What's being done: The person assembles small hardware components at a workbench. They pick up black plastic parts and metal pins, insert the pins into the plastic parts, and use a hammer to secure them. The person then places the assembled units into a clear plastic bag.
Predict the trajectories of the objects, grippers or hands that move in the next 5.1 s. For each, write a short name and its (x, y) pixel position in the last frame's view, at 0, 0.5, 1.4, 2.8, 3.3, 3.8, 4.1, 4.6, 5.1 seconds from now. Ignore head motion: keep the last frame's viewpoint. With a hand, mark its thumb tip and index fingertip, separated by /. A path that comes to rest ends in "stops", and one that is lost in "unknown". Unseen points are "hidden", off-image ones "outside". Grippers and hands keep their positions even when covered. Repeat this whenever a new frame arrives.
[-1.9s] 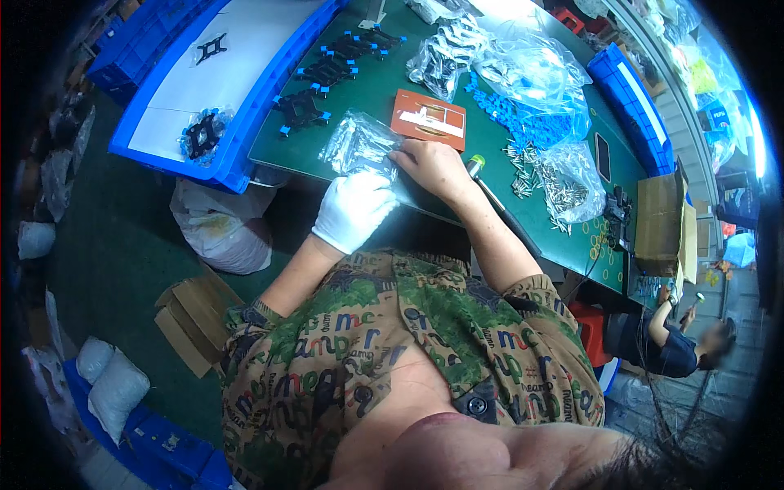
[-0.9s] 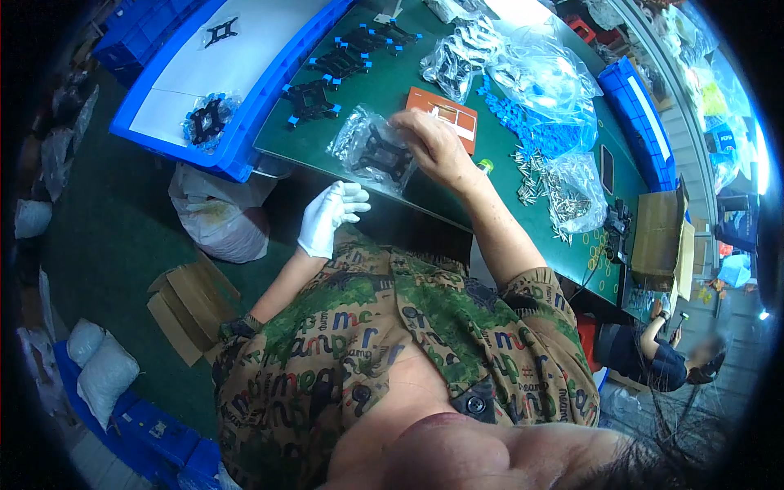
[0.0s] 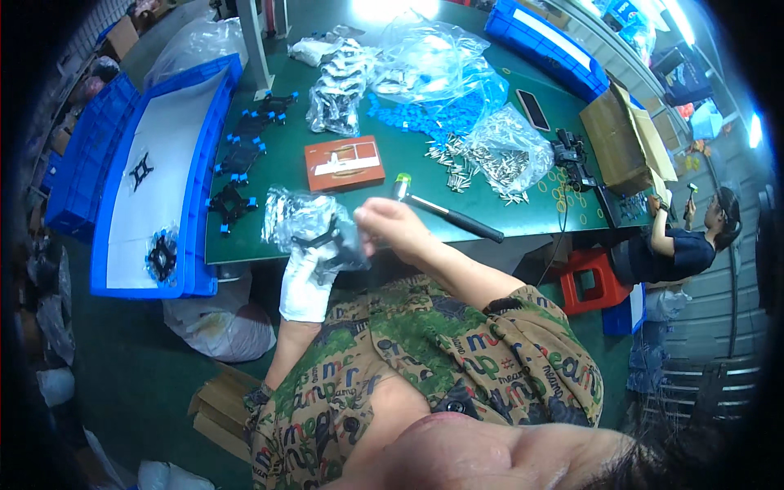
black X-shaped bracket: (336, 240) (326, 232) (317, 204) (373, 251) (373, 260) (377, 272) (380, 280) stops
small clear plastic bag: (327, 234) (322, 226) (413, 86) hidden hidden hidden hidden hidden hidden
small metal pin: hidden hidden hidden (448, 178) (416, 220) (384, 262) (385, 268) stops
left hand: (308, 252)/(311, 232) (311, 241)/(310, 220) (303, 204)/(308, 189) (384, 256)/(387, 249) (389, 261)/(383, 256) (385, 274)/(389, 275) (386, 279)/(389, 284) (378, 289)/(382, 287) (382, 285)/(381, 287)
right hand: (359, 213)/(362, 224) (355, 229)/(357, 224) (429, 75)/(429, 76) (448, 205)/(443, 200) (398, 258)/(395, 250) (396, 262)/(385, 252) (395, 265)/(382, 258) (391, 269)/(382, 261) (417, 126)/(414, 121)

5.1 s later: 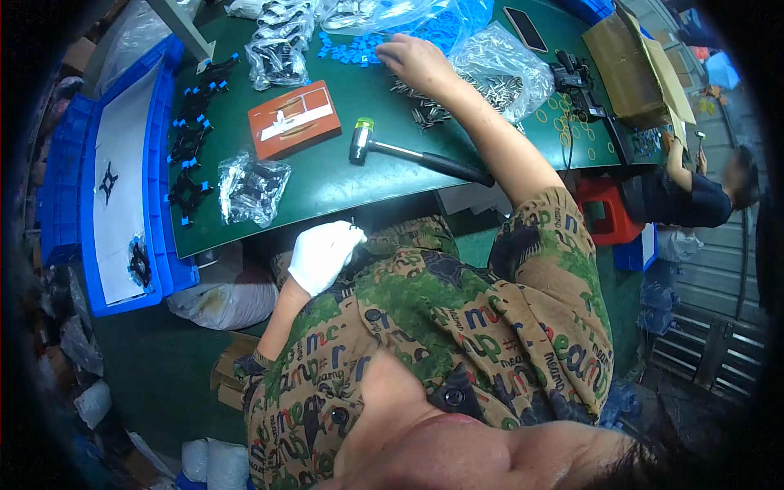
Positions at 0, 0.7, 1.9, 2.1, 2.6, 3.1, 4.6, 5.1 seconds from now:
black X-shaped bracket: (355, 238) (358, 240) (368, 249) (368, 251) (374, 258) (364, 255) (354, 224) (356, 232)
blue plastic cap: hidden hidden (365, 233) (365, 234) (371, 239) (372, 250) hidden hidden
left hand: (357, 241)/(358, 242) (361, 242)/(361, 244) (366, 251)/(363, 253) (367, 249)/(362, 252) (372, 258)/(365, 256) (371, 261)/(372, 262) (352, 218)/(363, 211) (348, 221)/(356, 226)
right hand: (382, 57)/(379, 53) (380, 83)/(372, 77) (376, 234)/(374, 228) (374, 238)/(375, 233) (378, 242)/(386, 236) (374, 257)/(397, 257) (360, 166)/(351, 163) (349, 206)/(338, 198)

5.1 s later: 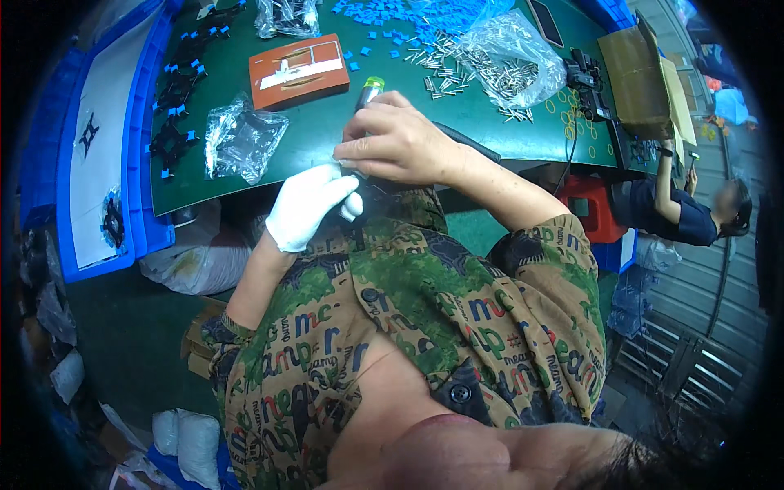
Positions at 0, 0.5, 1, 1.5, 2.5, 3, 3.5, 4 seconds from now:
black X-shaped bracket: (354, 196) (344, 206) (348, 217) (353, 217) (358, 220) (362, 226) (365, 233) (366, 237)
left hand: (348, 183)/(355, 190) (344, 204)/(357, 204) (348, 211)/(359, 212) (351, 205)/(356, 207) (354, 210)/(360, 214) (356, 212)/(360, 217) (362, 221)/(362, 227) (363, 225)/(359, 236)
right hand: (352, 167)/(341, 157) (357, 188)/(336, 177) (358, 193)/(339, 186) (383, 90)/(369, 74) (366, 154)/(362, 146) (364, 196)/(353, 191) (363, 211)/(358, 206) (363, 217)/(357, 212)

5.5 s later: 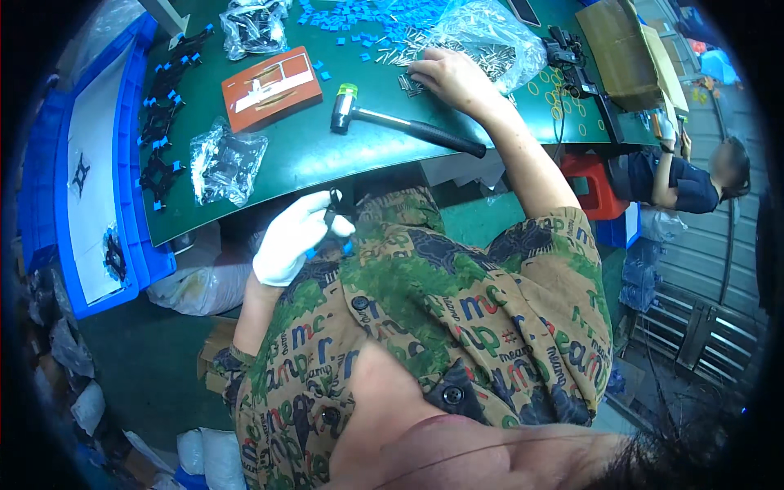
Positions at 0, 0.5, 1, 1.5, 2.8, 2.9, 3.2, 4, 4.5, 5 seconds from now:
black X-shaped bracket: (332, 223) (344, 211) (341, 224) (331, 232) (335, 238) (336, 238) (339, 238) (349, 235) stops
blue plastic cap: (348, 247) (356, 249) (349, 254) (331, 262) (329, 266) (330, 266) (332, 267) hidden hidden hidden
small metal pin: hidden hidden hidden (327, 199) (330, 199) (331, 199) (336, 200) (346, 204) hidden hidden
left hand: (324, 226)/(340, 198) (335, 193)/(347, 184) (331, 192)/(343, 190) (331, 210)/(342, 213) (335, 217)/(340, 221) (336, 218)/(341, 221) (339, 219)/(343, 224) (347, 222)/(347, 231) stops
right hand: (418, 75)/(413, 65) (366, 123)/(360, 127) (335, 179)/(325, 173) (344, 196)/(324, 189) (345, 75)/(342, 66) (348, 74)/(346, 66) (355, 66)/(351, 57) (354, 193)/(357, 185) (354, 208)/(362, 203) (357, 209)/(366, 201)

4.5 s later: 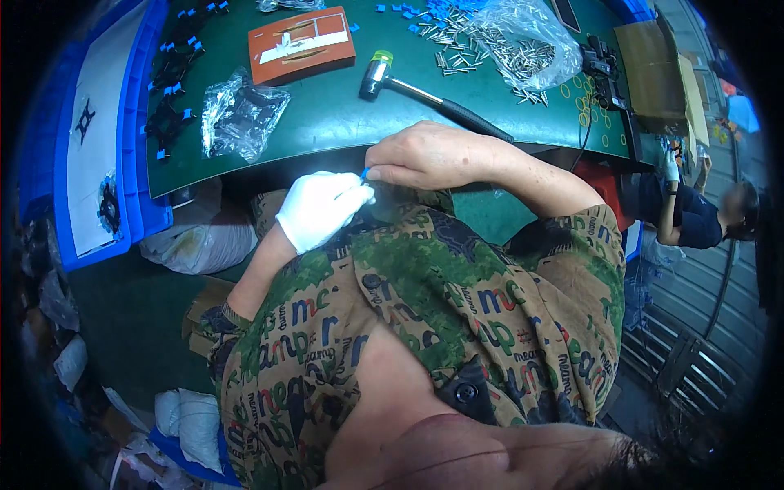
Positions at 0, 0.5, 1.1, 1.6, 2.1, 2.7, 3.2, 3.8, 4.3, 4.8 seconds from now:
black X-shaped bracket: (366, 206) (369, 208) (375, 216) (344, 212) (349, 174) (362, 197) (354, 175) (372, 186) (372, 189) (357, 192)
blue plastic cap: hidden hidden hidden hidden (385, 177) (397, 197) (388, 146) (403, 190) (403, 190) (384, 195)
blue plastic cap: hidden hidden hidden hidden (344, 218) (365, 208) (381, 201) (361, 228) (362, 228) (345, 227)
blue plastic cap: (365, 174) (368, 175) (373, 193) (345, 183) (313, 173) (320, 193) (325, 208) hidden hidden hidden
small metal pin: hidden hidden hidden hidden hidden hidden (446, 56) (349, 140) (344, 149) (339, 156)
left hand: (364, 191)/(361, 202) (368, 191)/(365, 201) (373, 205)/(364, 208) (338, 185)/(347, 196) (303, 183)/(339, 158) (350, 189)/(357, 151) (343, 170)/(350, 138) (361, 163)/(368, 167) (358, 165)/(359, 180) (341, 174)/(352, 176)
right hand: (375, 179)/(382, 175) (378, 181)/(387, 174) (382, 200)/(393, 190) (379, 161)/(384, 154) (450, 78)/(450, 64) (442, 74)/(441, 63) (448, 63)/(444, 52) (355, 144)/(347, 133) (356, 157)/(345, 143) (358, 159)/(340, 144)

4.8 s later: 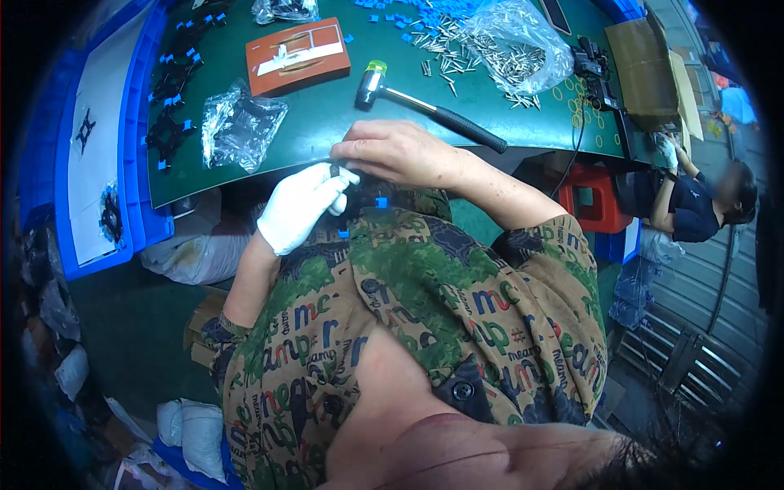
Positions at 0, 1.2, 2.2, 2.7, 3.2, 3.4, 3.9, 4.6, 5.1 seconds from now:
black X-shaped bracket: (354, 200) (352, 218) (363, 219) (364, 220) (367, 223) (372, 222) (360, 213) (285, 45) (287, 44)
mallet with black handle and green tip: (431, 110) (431, 110) (431, 110) (431, 110) (431, 110) (431, 110) (421, 107) (408, 104) outside
blue plastic cap: (381, 202) (378, 224) (383, 232) (384, 234) (384, 236) hidden hidden hidden hidden
blue plastic cap: (349, 38) (349, 38) (355, 122) (360, 174) (365, 193) (368, 199) hidden hidden hidden
small metal pin: (336, 165) (347, 180) (356, 185) (361, 187) hidden hidden hidden hidden hidden
left hand: (338, 183)/(349, 184) (349, 198)/(351, 198) (359, 201)/(353, 210) (362, 201)/(352, 214) (366, 207)/(356, 215) (372, 213)/(358, 217) (358, 225)/(366, 217) (272, 50)/(279, 37) (272, 51)/(275, 44)
right hand: (355, 167)/(336, 153) (367, 43)/(360, 33) (358, 192)/(356, 181) (368, 182)/(374, 179) (374, 196)/(381, 190) (376, 200)/(385, 196) (361, 210)/(382, 215) (413, 115)/(416, 99) (387, 4)/outside

